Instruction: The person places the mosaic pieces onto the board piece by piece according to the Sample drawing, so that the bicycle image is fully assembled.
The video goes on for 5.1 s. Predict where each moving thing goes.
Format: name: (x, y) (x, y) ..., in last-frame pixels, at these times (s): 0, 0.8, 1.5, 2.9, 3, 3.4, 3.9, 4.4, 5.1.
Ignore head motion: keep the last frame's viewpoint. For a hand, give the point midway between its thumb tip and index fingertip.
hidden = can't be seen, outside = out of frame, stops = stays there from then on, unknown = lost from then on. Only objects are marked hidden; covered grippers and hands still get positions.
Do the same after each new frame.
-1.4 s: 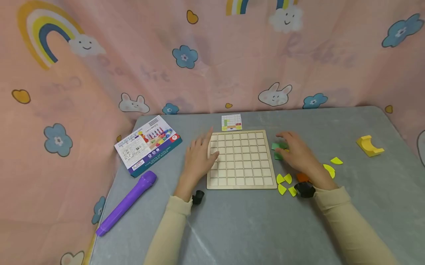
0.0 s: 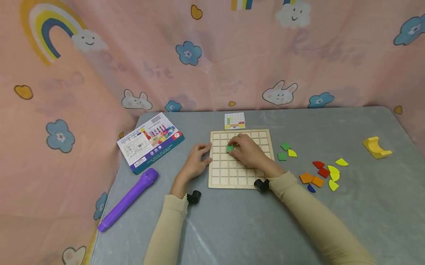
green square tile: (282, 156) (282, 156) hidden (271, 149) (264, 148) (237, 150) (226, 157) stops
right hand: (235, 149) (229, 150) (264, 150) (274, 149) (267, 149) (241, 151) (230, 157) (228, 157) (252, 150)

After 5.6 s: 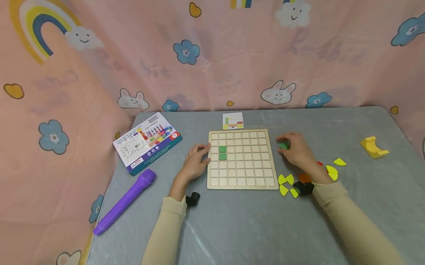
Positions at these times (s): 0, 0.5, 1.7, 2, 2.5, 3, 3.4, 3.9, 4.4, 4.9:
green square tile: (283, 146) (285, 146) (233, 157) (226, 162) (223, 164) stops
yellow quarter-circle tile: (291, 153) (291, 153) (291, 153) (291, 153) (291, 153) (291, 153) (292, 153) (292, 152) (294, 152) (269, 143)
right hand: (281, 145) (289, 147) (238, 157) (231, 162) (227, 164) (239, 160) (266, 152) (291, 151) (298, 154) (272, 145)

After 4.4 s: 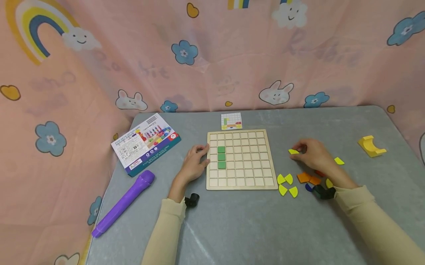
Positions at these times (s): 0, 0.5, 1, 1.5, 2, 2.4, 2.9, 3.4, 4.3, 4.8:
yellow quarter-circle tile: (293, 152) (267, 143) (240, 143) (229, 148) stops
yellow quarter-circle tile: (280, 179) (280, 179) (280, 179) (280, 179) (280, 179) (280, 179) (280, 179) (280, 178) (249, 165) (217, 173)
right hand: (296, 154) (270, 145) (244, 145) (234, 150) (237, 149) (257, 148) (280, 160) (284, 179) (254, 164) (223, 171)

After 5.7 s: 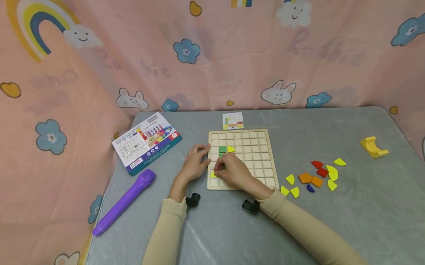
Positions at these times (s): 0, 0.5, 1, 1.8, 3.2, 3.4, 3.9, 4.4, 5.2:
yellow quarter-circle tile: (290, 179) (290, 179) (290, 180) (273, 167) (222, 173) stops
right hand: (221, 173) (256, 169) (292, 173) (276, 168) (227, 172) (227, 172) (239, 173) (272, 180) (286, 192)

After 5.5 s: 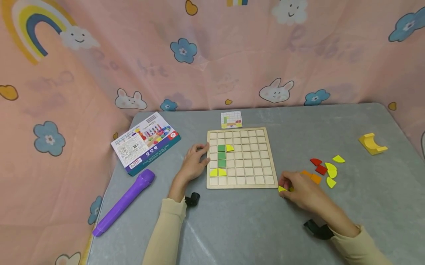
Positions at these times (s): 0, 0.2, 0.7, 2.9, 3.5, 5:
yellow quarter-circle tile: (282, 189) (276, 187) (235, 172) (214, 180) stops
yellow quarter-circle tile: (294, 190) (294, 190) (294, 190) hidden (294, 191) (227, 180)
right hand: (283, 191) (279, 188) (241, 174) (267, 182) (298, 193) (230, 182)

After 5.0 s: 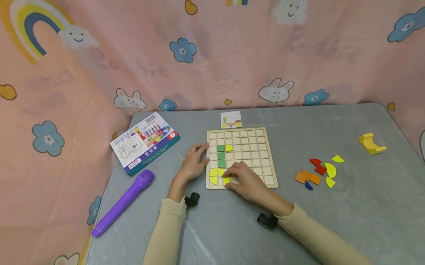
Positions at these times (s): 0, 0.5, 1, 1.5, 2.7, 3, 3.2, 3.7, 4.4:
orange square tile: (301, 178) (301, 178) (301, 178) hidden (288, 173) (266, 171) (251, 171) (232, 170) (231, 171)
right hand: (230, 182) (225, 181) (238, 178) (278, 170) (292, 175) (269, 173) (255, 172) (238, 171) (240, 172)

